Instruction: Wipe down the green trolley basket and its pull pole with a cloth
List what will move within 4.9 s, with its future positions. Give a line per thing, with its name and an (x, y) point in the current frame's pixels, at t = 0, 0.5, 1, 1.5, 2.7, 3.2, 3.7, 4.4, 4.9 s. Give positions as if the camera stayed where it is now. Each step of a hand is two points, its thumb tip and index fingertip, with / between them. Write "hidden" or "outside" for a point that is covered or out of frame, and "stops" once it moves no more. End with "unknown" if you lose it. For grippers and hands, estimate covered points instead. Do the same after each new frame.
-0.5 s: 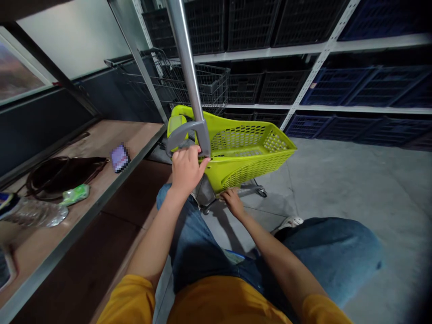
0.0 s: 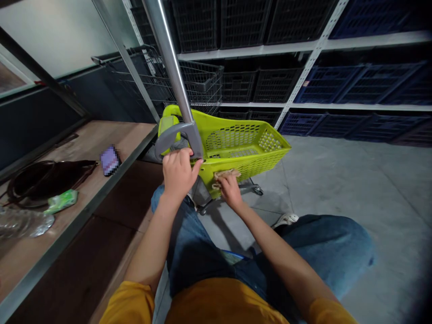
small beige cloth: (221, 178) (219, 174) (249, 166) (223, 185) hidden hidden (212, 195) (203, 173) (247, 164)
right hand: (224, 183)/(218, 178) (222, 178)/(215, 172) (250, 170)/(250, 163) (223, 191)/(219, 190) unknown

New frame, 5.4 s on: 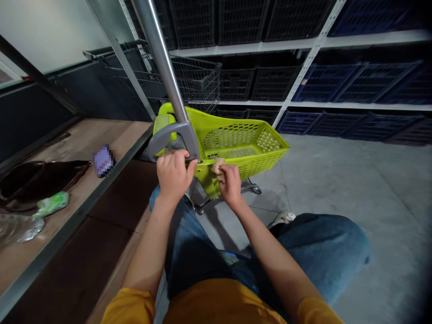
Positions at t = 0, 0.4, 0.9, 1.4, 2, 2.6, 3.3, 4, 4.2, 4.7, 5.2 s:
small beige cloth: (218, 167) (213, 166) (211, 167) (247, 163) (247, 162) (252, 163) (263, 160) (210, 180) (211, 180) (211, 191) (199, 184)
left hand: (197, 161)/(188, 157) (196, 162)/(188, 158) (196, 164)/(188, 159) (197, 165)/(189, 161) (195, 166)/(186, 162) (194, 167)/(185, 164) (194, 167)/(186, 163) (193, 165)/(185, 162) (193, 165)/(185, 162) (192, 164)/(185, 161) (187, 164)/(186, 161)
right hand: (222, 178)/(220, 167) (219, 174)/(213, 157) (214, 173)/(208, 162) (244, 164)/(239, 157) (248, 165)/(243, 157) (254, 166)/(247, 157) (266, 164)/(260, 155) (213, 185)/(209, 177) (211, 184)/(206, 176) (209, 196)/(206, 192) (199, 192)/(192, 187)

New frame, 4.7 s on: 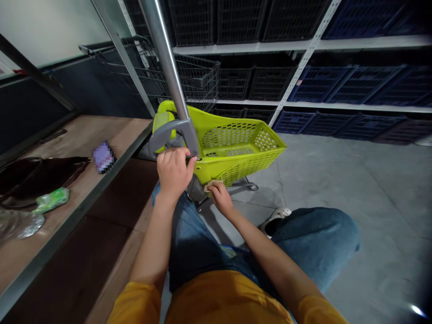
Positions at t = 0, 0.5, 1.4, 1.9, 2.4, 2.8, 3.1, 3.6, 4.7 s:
green trolley basket with metal pole: (224, 146) (221, 146) (222, 147) (221, 147) (224, 146) (225, 146) (224, 146) (226, 151) (242, 168)
small beige cloth: (211, 186) (200, 179) (213, 175) (246, 166) (222, 182) (260, 164) (223, 182) (242, 157) (241, 175)
left hand: (196, 158)/(189, 155) (191, 158)/(190, 155) (192, 159)/(190, 156) (194, 160)/(191, 157) (194, 159)/(190, 156) (200, 163)/(191, 156) (198, 162)/(189, 156) (196, 163)/(187, 157) (189, 154)/(177, 148)
right hand: (210, 192)/(207, 187) (200, 188)/(194, 182) (215, 178)/(210, 174) (246, 170)/(244, 164) (225, 186)/(222, 183) (260, 166)/(260, 164) (225, 184)/(222, 184) (242, 164)/(241, 156) (244, 181)/(240, 175)

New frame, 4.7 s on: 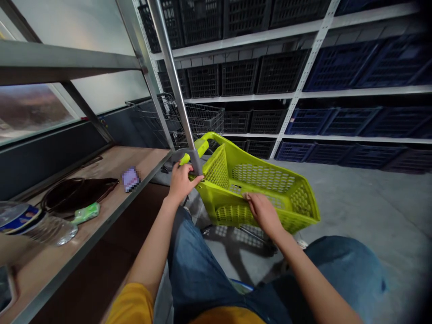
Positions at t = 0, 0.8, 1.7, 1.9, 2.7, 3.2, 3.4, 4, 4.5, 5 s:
green trolley basket with metal pole: (246, 189) (246, 217) (242, 213) stops
small beige cloth: (246, 196) (237, 180) (192, 167) (198, 168) (197, 169) (231, 157) (228, 157) (210, 163) (213, 161) (222, 158)
left hand: (202, 176)/(193, 171) (217, 193)/(215, 182) (227, 205)/(221, 210) stops
right hand: (249, 201)/(245, 196) (239, 183)/(237, 177) (196, 175)/(188, 173) (208, 169)/(202, 167) (200, 171)/(201, 165) (233, 157)/(229, 156) (234, 158)/(230, 157) (217, 164)/(210, 162) (216, 163)/(211, 163) (225, 159)/(222, 160)

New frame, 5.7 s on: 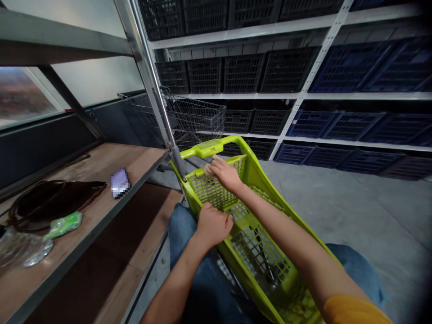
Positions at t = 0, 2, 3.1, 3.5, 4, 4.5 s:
small beige cloth: (209, 169) (238, 160) (233, 204) (233, 199) (228, 180) (226, 198)
right hand: (213, 171)/(208, 169) (240, 162)/(234, 158) (234, 208)/(232, 204) (234, 199)/(231, 196) (230, 186)/(227, 181) (229, 198)/(225, 198)

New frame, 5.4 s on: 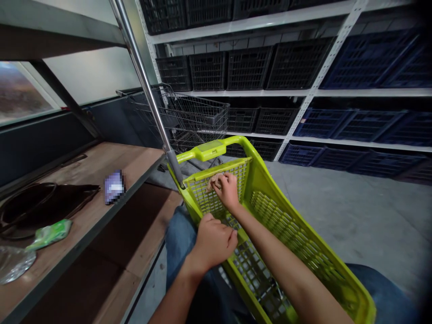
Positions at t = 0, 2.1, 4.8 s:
green trolley basket with metal pole: (262, 236) (259, 232) (253, 226)
small beige cloth: (214, 183) hidden (250, 245)
left hand: (234, 231)/(229, 239) (199, 204)/(200, 204) (250, 259)/(238, 268)

